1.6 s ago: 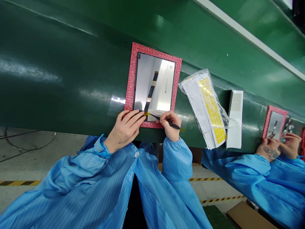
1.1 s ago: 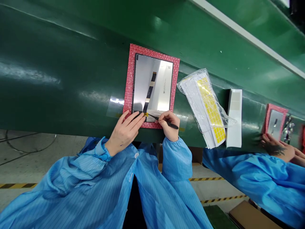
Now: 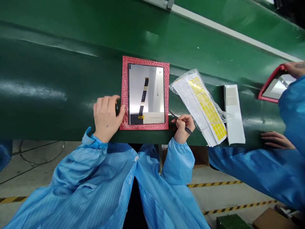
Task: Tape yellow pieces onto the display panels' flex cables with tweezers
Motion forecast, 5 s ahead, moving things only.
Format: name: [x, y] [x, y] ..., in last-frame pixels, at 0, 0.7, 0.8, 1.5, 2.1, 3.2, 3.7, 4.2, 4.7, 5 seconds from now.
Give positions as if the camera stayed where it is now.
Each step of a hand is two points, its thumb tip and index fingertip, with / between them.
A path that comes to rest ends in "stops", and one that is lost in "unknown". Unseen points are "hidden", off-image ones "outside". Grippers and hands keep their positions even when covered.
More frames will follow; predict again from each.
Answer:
black tweezers: [180, 123] [180, 123] [181, 124] [185, 128] [165, 137] [163, 137] [164, 137] [179, 137] [193, 139] [194, 145]
display panel on red bubble wrap: [277, 86] [277, 86] [277, 86] [277, 86] [277, 86] [277, 86] [277, 86] [277, 86] [277, 86] [276, 48]
small yellow tape piece: hidden hidden hidden hidden hidden [154, 126] [153, 126] [162, 124] [185, 120] [186, 120]
left hand: [123, 106]/[121, 100] [128, 98]/[125, 92] [127, 93]/[123, 93] unknown
right hand: [178, 120]/[179, 120] [178, 120]/[178, 120] [178, 120]/[179, 120] [181, 124]/[182, 123] [161, 135]/[161, 135] [160, 134]/[159, 135] [161, 135]/[160, 135] [177, 135]/[179, 135] [192, 135]/[192, 136] [195, 137]/[193, 138]

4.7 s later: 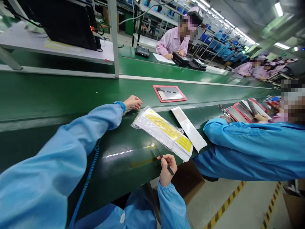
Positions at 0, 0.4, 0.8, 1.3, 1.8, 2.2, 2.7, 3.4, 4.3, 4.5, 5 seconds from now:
black tweezers: [165, 162] [167, 167] [168, 167] [167, 161] [163, 163] [149, 162] [146, 161] [147, 161] [150, 158] [151, 158] [145, 166]
display panel on red bubble wrap: [170, 94] [169, 94] [158, 93] [104, 95] [100, 143] [107, 154] [112, 152] [113, 153] [117, 149] [116, 150] [111, 147]
small yellow tape piece: [152, 146] [154, 146] [155, 145] [156, 144] [150, 148] [133, 153] [132, 154] [131, 154] [140, 152] [141, 151] [128, 159]
left hand: [145, 103]/[144, 104] [163, 105]/[162, 101] [146, 96]/[146, 92] [74, 94]/[77, 99] [130, 159]/[130, 161] [99, 175]/[95, 166] [104, 181]/[89, 178] [86, 171]/[88, 174] [106, 156]/[107, 152] [107, 163]/[103, 152] [101, 162]/[103, 149]
right hand: [163, 158]/[164, 159] [165, 159]/[164, 160] [165, 158]/[165, 159] [164, 156]/[165, 157] [160, 159]/[162, 159] [147, 161]/[148, 161] [144, 160]/[146, 159] [145, 160]/[147, 160] [152, 159]/[153, 160] [152, 159]/[155, 160] [144, 165]/[146, 164]

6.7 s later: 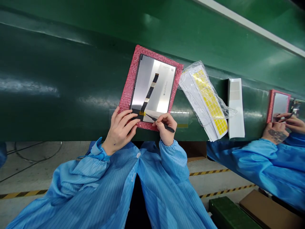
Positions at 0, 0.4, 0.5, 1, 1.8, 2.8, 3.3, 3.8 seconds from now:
black tweezers: [160, 123] [159, 123] [159, 123] [159, 123] [184, 122] [186, 123] [187, 123] [186, 130]
display panel on red bubble wrap: [152, 88] [153, 88] [153, 89] [152, 89] [152, 91] [154, 94] [99, 82] outside
left hand: [135, 125]/[140, 121] [134, 124]/[140, 120] [134, 125]/[141, 121] [136, 128]/[145, 117] [140, 128]/[151, 121] [139, 85]/[134, 89] unknown
right hand: [157, 122]/[158, 122] [157, 122]/[157, 123] [157, 122]/[157, 123] [156, 122]/[156, 123] [183, 119]/[184, 120] [184, 119]/[185, 120] [185, 119]/[186, 120] [183, 127]/[184, 126]

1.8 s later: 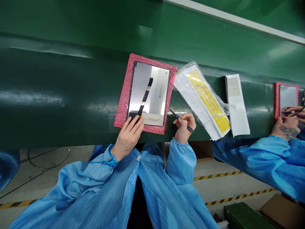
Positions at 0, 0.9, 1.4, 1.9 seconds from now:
black tweezers: [182, 122] [183, 122] [184, 122] [184, 130]
display panel on red bubble wrap: [147, 94] [149, 97] [95, 90] outside
left hand: [138, 130]/[148, 122] [133, 89]/[130, 93] unknown
right hand: [180, 118]/[182, 119] [181, 119]/[183, 120] [182, 119]/[183, 119] [180, 127]/[181, 126]

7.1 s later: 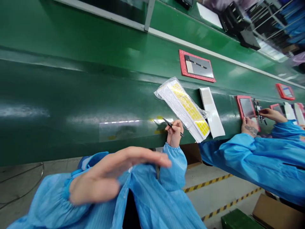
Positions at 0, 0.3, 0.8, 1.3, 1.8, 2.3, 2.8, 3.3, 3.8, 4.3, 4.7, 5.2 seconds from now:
black tweezers: [173, 127] [174, 127] [179, 129] [180, 130] [181, 130] [181, 129] [179, 136] [152, 138] [149, 136] stops
display panel on red bubble wrap: [197, 67] [197, 67] [197, 67] [197, 67] [187, 62] [139, 64] [142, 112] [142, 108] stops
small yellow tape piece: [159, 118] [160, 117] [166, 118] [167, 119] [168, 119] [167, 120] [165, 123] [135, 128] stops
left hand: [135, 171]/[152, 152] [144, 142]/[151, 131] [127, 141]/[137, 131] [167, 70]/[164, 70] [165, 68]/[163, 63] [111, 80]/[112, 82] [160, 139]/[156, 141] [124, 135]/[128, 134] [123, 135]/[129, 134] [123, 136]/[129, 131] [125, 136]/[133, 126] [125, 138]/[135, 125]
right hand: [172, 126]/[173, 126] [173, 126]/[174, 126] [179, 127]/[179, 127] [179, 127]/[179, 127] [180, 127]/[180, 128] [180, 126]/[181, 126] [177, 134]/[179, 134] [149, 135]/[149, 136] [146, 134]/[145, 135] stops

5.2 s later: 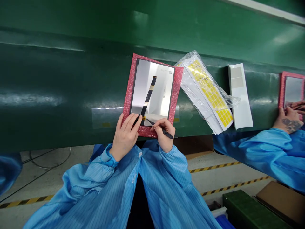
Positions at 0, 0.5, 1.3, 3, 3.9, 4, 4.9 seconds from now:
black tweezers: [159, 128] [162, 127] [186, 120] [189, 120] [164, 133] [164, 133] [173, 130]
right hand: [156, 126]/[154, 127] [163, 125]/[161, 126] [184, 118]/[185, 118] [187, 117]/[187, 116] [160, 130]/[160, 132] [159, 130]/[160, 132] [172, 127]/[174, 129]

